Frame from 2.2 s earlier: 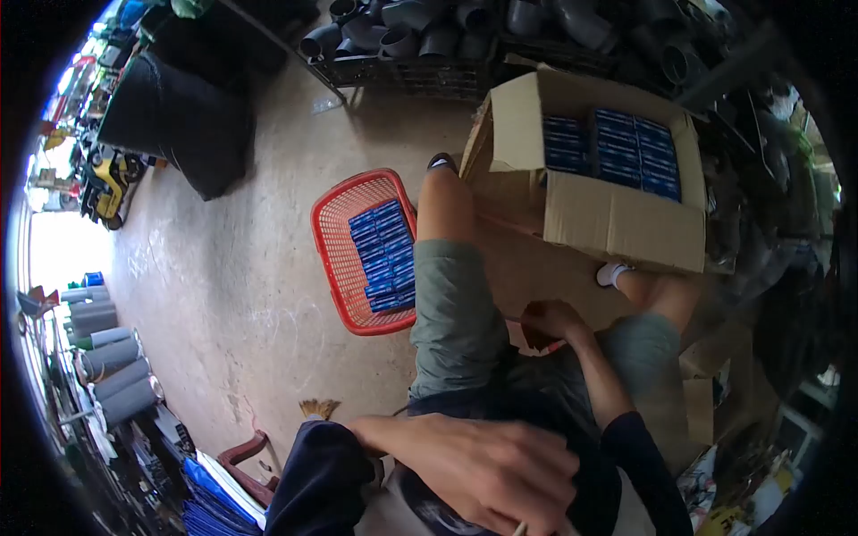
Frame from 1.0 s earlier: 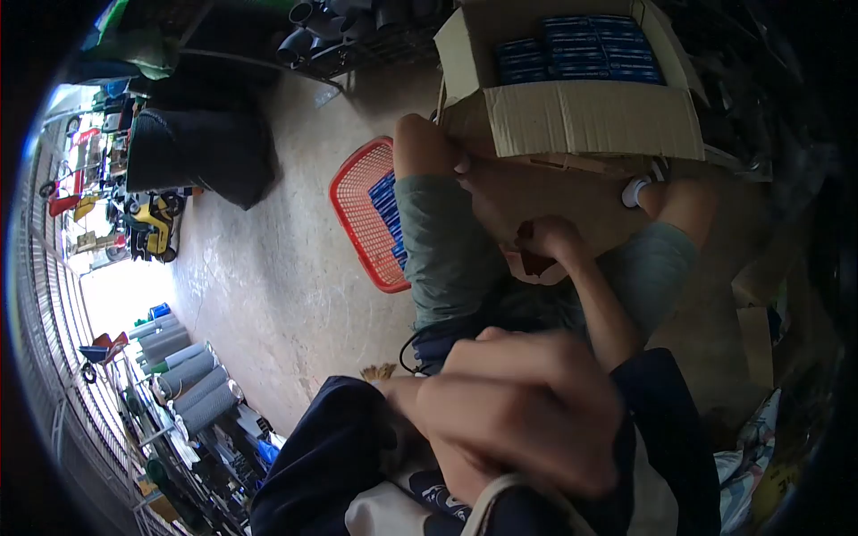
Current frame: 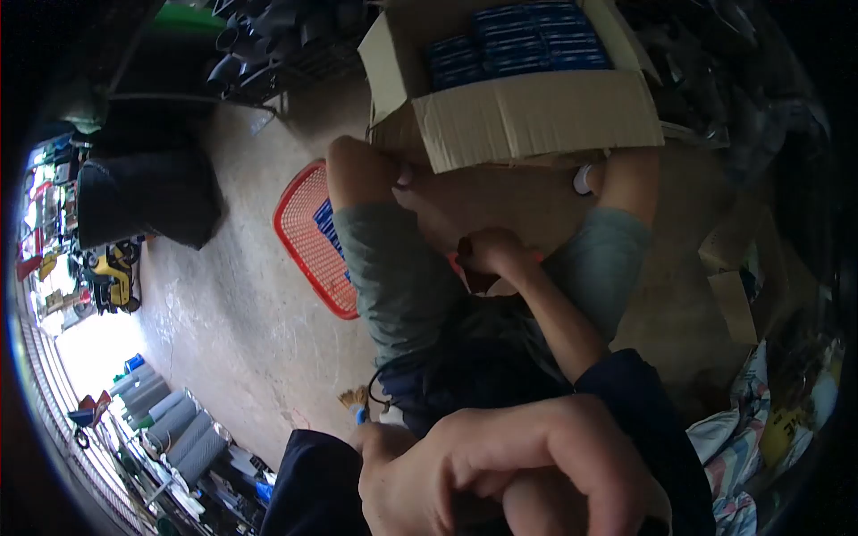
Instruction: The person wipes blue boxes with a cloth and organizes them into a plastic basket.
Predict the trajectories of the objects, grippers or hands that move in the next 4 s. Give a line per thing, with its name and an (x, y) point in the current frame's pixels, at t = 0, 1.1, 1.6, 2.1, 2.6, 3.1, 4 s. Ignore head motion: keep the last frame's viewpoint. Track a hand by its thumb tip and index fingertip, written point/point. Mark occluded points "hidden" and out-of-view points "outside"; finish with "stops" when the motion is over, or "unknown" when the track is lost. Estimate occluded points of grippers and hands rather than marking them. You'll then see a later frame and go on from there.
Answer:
small blue box: hidden hidden hidden hidden (510, 54) (509, 57) (486, 26)
left hand: outside outside outside (578, 92)/(593, 67) (523, 77)/(525, 51) (519, 82)/(518, 51) (474, 44)/(471, 5)
right hand: (460, 256)/(468, 253) (463, 252)/(472, 252) (457, 257)/(471, 251) (462, 242)/(466, 242) (456, 251)/(469, 248) (449, 247)/(456, 242) (460, 247)/(467, 242)

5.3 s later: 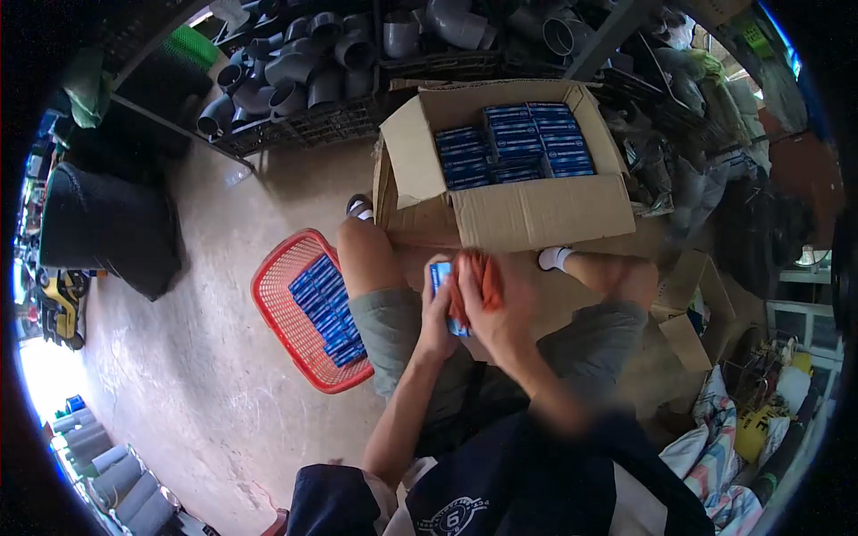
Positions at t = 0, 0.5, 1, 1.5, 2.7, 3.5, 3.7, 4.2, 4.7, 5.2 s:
red-orange cloth: (476, 284) (475, 305) (508, 327) (500, 263) (487, 298) (486, 308) (488, 323) (521, 314) (604, 343) (501, 331)
small blue box: (446, 295) (446, 286) (466, 303) (474, 311) (436, 289) (452, 313) (440, 283) (450, 279) (503, 300) (481, 289)
left hand: (444, 277)/(451, 256) (436, 270)/(446, 252) (442, 280)/(468, 250) (451, 274)/(476, 255) (409, 267)/(451, 243) (433, 267)/(467, 269) (413, 269)/(451, 269) (448, 292)/(461, 268) (515, 316)/(497, 283) (481, 330)/(481, 295)
right hand: (461, 269)/(478, 267) (463, 283)/(482, 284) (493, 309)/(499, 308) (490, 250)/(504, 255) (480, 279)/(491, 279) (473, 298)/(493, 290) (475, 316)/(491, 306) (496, 307)/(508, 294) (597, 326)/(594, 328) (491, 307)/(513, 307)

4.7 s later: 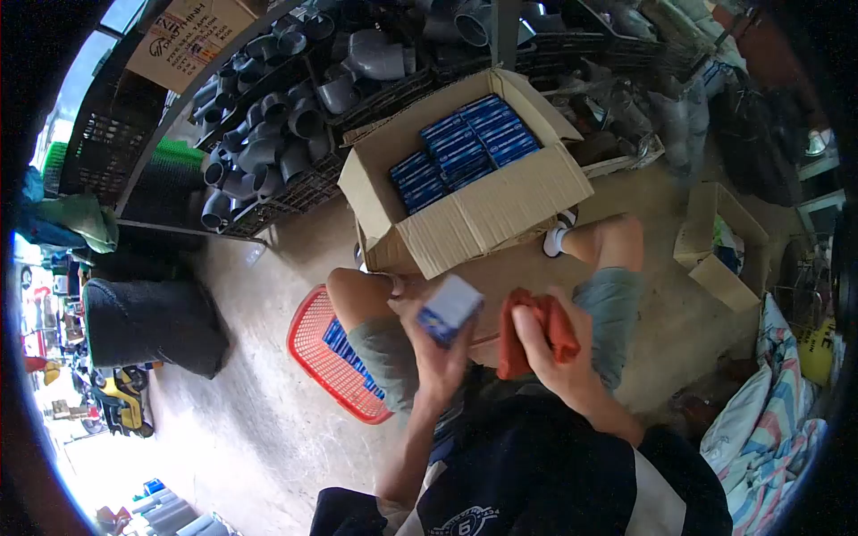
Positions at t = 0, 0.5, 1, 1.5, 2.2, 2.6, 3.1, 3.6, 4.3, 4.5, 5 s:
red-orange cloth: (534, 331) (432, 340) (436, 355) (425, 347) (431, 349) (483, 327) (532, 330) (523, 332) (498, 328) (499, 320) (499, 321)
small blue box: (449, 310) (418, 306) (399, 353) (398, 390) (353, 386) (312, 375) (378, 360) (376, 364) (305, 369) hidden hidden
left hand: (463, 322)/(434, 296) (432, 341)/(413, 313) (389, 369)/(386, 338) (397, 396)/(386, 356) (359, 394)/(352, 349) (291, 379)/(305, 364) (387, 348)/(379, 337) (383, 349)/(369, 338) outside (653, 488)/(707, 476) (704, 433)/(740, 410)
right hand: (515, 316)/(523, 318) (413, 322)/(442, 316) (407, 338)/(416, 341) (402, 336)/(401, 339) (407, 334)/(413, 341) (463, 304)/(479, 308) (524, 313)/(524, 323) (513, 311)/(517, 321) (477, 317)/(487, 315) (482, 306)/(491, 307) (481, 305)/(487, 302)

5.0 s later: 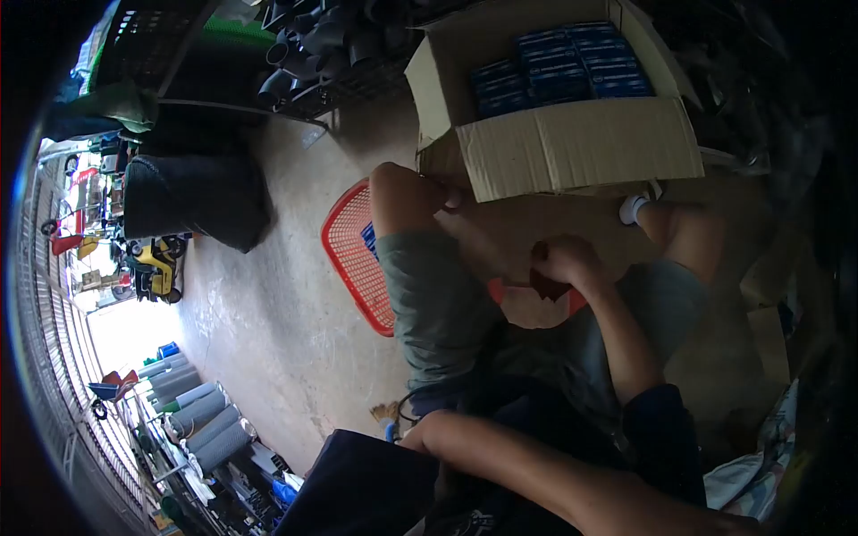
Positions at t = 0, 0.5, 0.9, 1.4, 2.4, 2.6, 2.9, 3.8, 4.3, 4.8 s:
right hand: (534, 251)/(541, 249) (535, 258)/(542, 258) (535, 252)/(543, 254) (527, 259)/(531, 264) (527, 260)/(538, 261) (535, 248)/(548, 245) (529, 254)/(541, 250) (525, 254)/(540, 253) (526, 249)/(538, 250) (530, 260)/(537, 259)

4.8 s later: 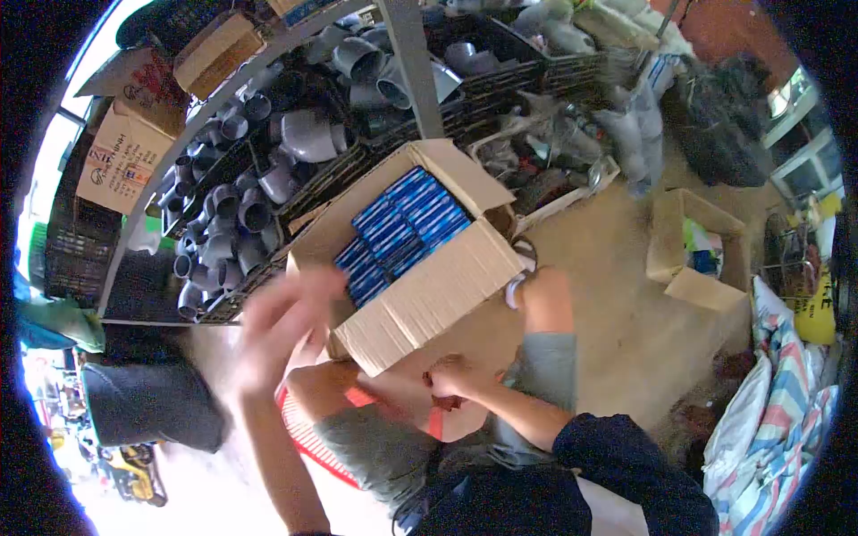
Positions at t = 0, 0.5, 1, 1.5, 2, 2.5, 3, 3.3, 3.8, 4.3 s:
red-orange cloth: (444, 394) (435, 384) (446, 387) (414, 444) (358, 466) (388, 494) (406, 459) (395, 469) (383, 505) (394, 471)
small blue box: hidden (376, 260) (343, 256) (366, 468) (376, 493) (342, 462) (367, 485) (384, 486) (339, 441) (397, 501)
left hand: (316, 306)/(328, 281) (394, 259)/(383, 235) (347, 276)/(336, 266) (332, 462)/(362, 441) (362, 471)/(348, 451) (321, 445)/(324, 433) (321, 476)/(315, 432) (328, 465)/(335, 411) (329, 462)/(315, 413) (325, 462)/(361, 421)
right hand: (434, 394)/(441, 389) (428, 380)/(434, 372) (434, 380)/(440, 374) (389, 440)/(399, 435) (326, 453)/(342, 448) (358, 483)/(375, 478) (372, 442)/(371, 437) (363, 440)/(372, 432) (365, 510)/(382, 499) (375, 474)/(380, 455)

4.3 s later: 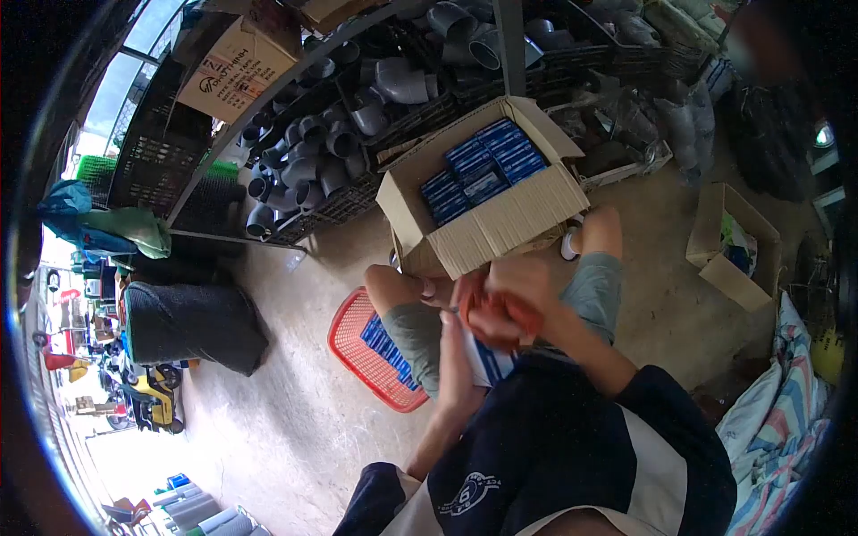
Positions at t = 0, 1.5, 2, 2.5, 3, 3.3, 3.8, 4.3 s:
red-orange cloth: (499, 315) (506, 338) (528, 287) (498, 302) (498, 343) (517, 312) (496, 345) (500, 308)
small blue box: (488, 354) (461, 305) (496, 334) (482, 352) (460, 323) (480, 349) (465, 310) (490, 356)
left hand: (441, 307)/(468, 284) (428, 298)/(442, 269) (445, 310)/(462, 286) (455, 314)/(459, 291) (438, 300)/(444, 279) (442, 312)/(443, 282) (438, 312)/(451, 280) (448, 315)/(469, 290)
right hand: (481, 319)/(492, 298) (479, 346)/(496, 332) (509, 273)/(499, 277) (474, 293)/(480, 291) (481, 334)/(485, 335) (499, 295)/(497, 308) (474, 337)/(484, 325) (479, 304)/(492, 297)

